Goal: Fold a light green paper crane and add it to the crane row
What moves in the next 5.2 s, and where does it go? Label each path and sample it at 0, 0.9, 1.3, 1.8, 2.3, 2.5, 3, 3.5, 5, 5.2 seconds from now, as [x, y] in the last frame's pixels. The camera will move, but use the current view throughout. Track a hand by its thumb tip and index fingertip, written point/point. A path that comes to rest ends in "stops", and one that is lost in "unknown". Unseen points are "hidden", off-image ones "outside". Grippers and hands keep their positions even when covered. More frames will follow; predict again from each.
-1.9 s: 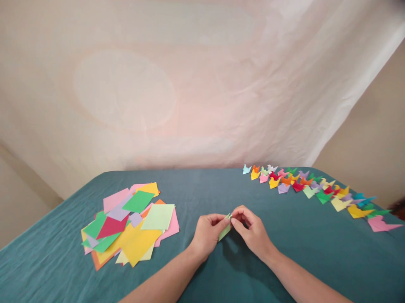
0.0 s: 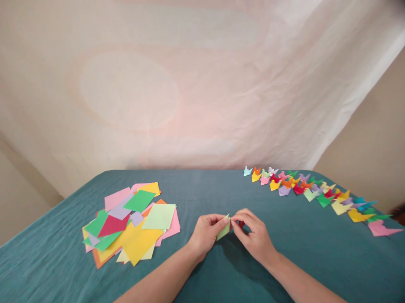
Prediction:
light green folded paper crane: [224, 228] [224, 229] [224, 228] [224, 224] [226, 222] [227, 220] [227, 224] [230, 224] [226, 222] [227, 222]
left hand: [231, 219]/[234, 223] [231, 218]/[233, 225] [231, 218]/[231, 227] [230, 217]/[230, 224] [229, 217]/[234, 218] [230, 218]/[234, 216] [230, 219]/[233, 217] [233, 223]/[231, 216] [221, 228]/[229, 225] [221, 226]/[228, 226]

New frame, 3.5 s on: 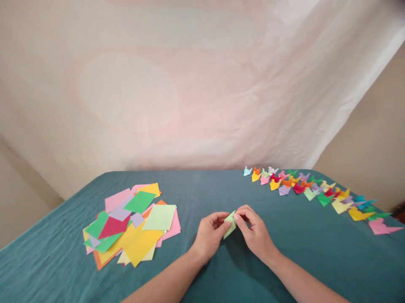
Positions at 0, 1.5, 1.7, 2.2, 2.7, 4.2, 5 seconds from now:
left hand: [234, 223]/[231, 216] [221, 228]/[229, 225] [221, 226]/[229, 226] [219, 229]/[232, 224] [219, 229]/[231, 222] [221, 227]/[229, 224] [225, 224]/[226, 225]
right hand: [237, 217]/[236, 222] [230, 222]/[232, 226] [231, 223]/[232, 219] [230, 226]/[227, 226] [228, 232]/[224, 229] [232, 227]/[230, 229] [232, 225]/[231, 227]

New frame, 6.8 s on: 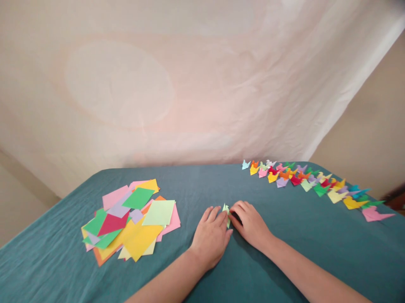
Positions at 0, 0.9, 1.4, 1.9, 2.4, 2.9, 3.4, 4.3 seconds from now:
left hand: [233, 230]/[231, 216] [232, 230]/[229, 216] [228, 228]/[226, 216] [229, 228]/[226, 216] [228, 229]/[226, 216] [229, 226]/[226, 216] [228, 225]/[227, 215] [225, 223]/[227, 222]
right hand: [231, 214]/[230, 215] [235, 224]/[229, 222] [235, 222]/[228, 221] [234, 225]/[226, 220] [236, 223]/[230, 223] [236, 224]/[229, 223] [233, 221]/[226, 215] [238, 217]/[227, 213]

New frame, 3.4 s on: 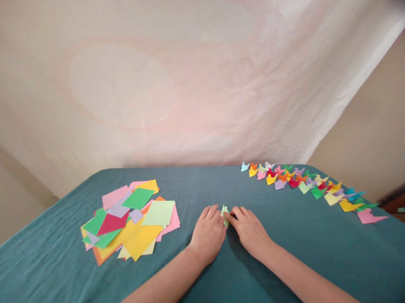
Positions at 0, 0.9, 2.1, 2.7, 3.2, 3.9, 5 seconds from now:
left hand: [227, 226]/[226, 216] [224, 224]/[226, 223] [220, 214]/[217, 203] [226, 219]/[223, 204] [225, 214]/[222, 206] [222, 220]/[226, 212] [223, 221]/[224, 222]
right hand: [231, 222]/[225, 216] [237, 218]/[226, 214] [229, 214]/[230, 216] [229, 220]/[229, 223] stops

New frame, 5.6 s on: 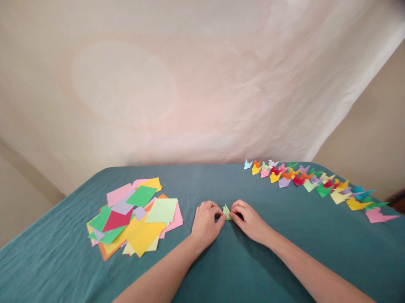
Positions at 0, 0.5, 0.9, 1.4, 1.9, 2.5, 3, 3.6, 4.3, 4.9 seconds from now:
left hand: [224, 215]/[223, 218] [237, 237]/[234, 213] [238, 240]/[232, 214] [240, 241]/[231, 213] [241, 243]/[231, 216] [241, 245]/[231, 216] [237, 244]/[231, 215] [234, 240]/[231, 217] [233, 242]/[230, 218] [230, 236]/[228, 220]
right hand: [232, 213]/[233, 219] [232, 213]/[233, 219] [231, 213]/[233, 219] [232, 213]/[233, 217] [236, 213]/[233, 216] [239, 223]/[229, 219] stops

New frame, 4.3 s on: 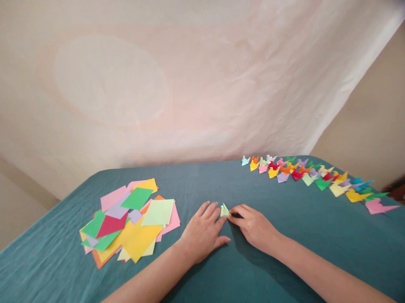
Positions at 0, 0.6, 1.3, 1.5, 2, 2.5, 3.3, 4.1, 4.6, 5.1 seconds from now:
light green folded paper crane: [225, 211] [225, 213] [223, 212] [223, 212] [223, 212] [224, 213] [224, 213] [223, 213] [222, 202] [221, 199]
left hand: [232, 242]/[228, 217] [228, 237]/[226, 219] [227, 238]/[225, 218] [227, 239]/[225, 218] [227, 239]/[225, 218] [228, 237]/[225, 219] [227, 235]/[225, 219] [221, 223]/[225, 221] [219, 212]/[219, 199] [220, 202]/[221, 204]
right hand: [235, 221]/[226, 220] [237, 223]/[228, 220] [235, 223]/[224, 215] [235, 222]/[223, 214] [232, 218]/[224, 212] [243, 219]/[224, 209] [237, 223]/[226, 220] [233, 214]/[228, 212] [225, 205]/[228, 208] [227, 199]/[225, 204]

